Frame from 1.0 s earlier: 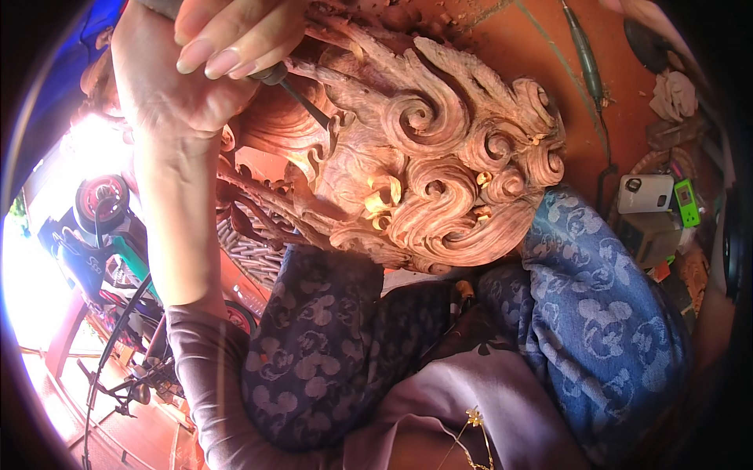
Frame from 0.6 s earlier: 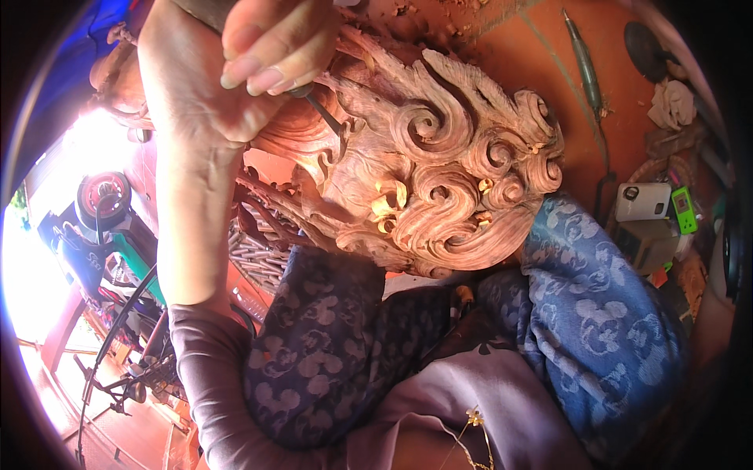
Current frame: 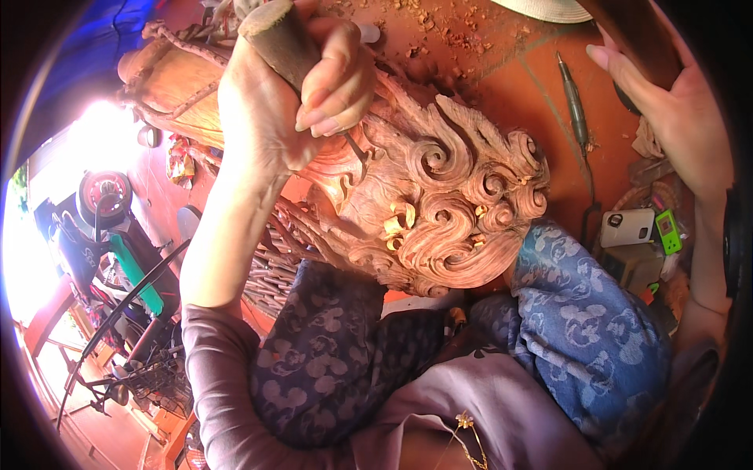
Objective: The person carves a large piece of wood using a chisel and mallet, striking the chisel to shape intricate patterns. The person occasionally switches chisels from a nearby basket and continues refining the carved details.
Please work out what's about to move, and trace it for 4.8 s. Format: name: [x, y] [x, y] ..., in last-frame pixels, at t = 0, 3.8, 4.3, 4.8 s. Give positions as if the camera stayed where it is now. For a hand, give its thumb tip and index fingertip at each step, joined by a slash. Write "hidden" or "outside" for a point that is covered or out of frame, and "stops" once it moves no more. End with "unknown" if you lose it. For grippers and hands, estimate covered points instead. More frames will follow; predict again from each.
wooden-handled chisel: [308, 76] [272, 102] [292, 97] [299, 98]
long wooden mallet: [629, 29] [615, 52] [618, 60] [631, 62]
left hand: outside/[284, 90] [254, 23]/[224, 121] [276, 21]/[250, 121] [245, 25]/[275, 130]
right hand: [629, 93]/[606, 18] [609, 101]/[580, 16] [612, 109]/[585, 23] [626, 100]/[598, 6]

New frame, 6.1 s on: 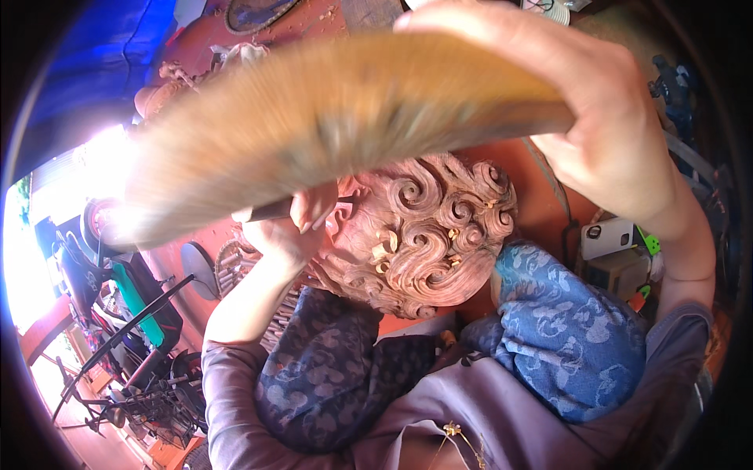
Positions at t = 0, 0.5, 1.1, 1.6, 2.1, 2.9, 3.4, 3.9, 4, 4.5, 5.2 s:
wooden-handled chisel: [292, 207] [263, 199] [302, 180] [291, 202] [286, 177] [311, 226] [163, 335] [225, 303] [237, 313] hidden hidden
long wooden mallet: [359, 112] [386, 82] [385, 77] [396, 110] [406, 83] [406, 147] [512, 43] [535, 144] [539, 140] [528, 129] [519, 128]
left hand: [233, 175]/[289, 229] [223, 140]/[244, 222] [262, 115]/[295, 201] [228, 153]/[283, 226] [254, 121]/[268, 196] [233, 184]/[290, 214] [106, 282]/[186, 359] [214, 301]/[228, 292] [224, 310]/[236, 301] [259, 331]/[267, 331] [268, 327]/[276, 328]
right hand: [517, 98]/[422, 36] [544, 101]/[477, 35] [559, 104]/[500, 36] [550, 111]/[486, 39] [562, 115]/[511, 46] [516, 100]/[444, 52] [526, 119]/[520, 84] [550, 193]/[558, 166] [551, 190]/[557, 165] [547, 175]/[552, 155] [554, 170]/[551, 160]

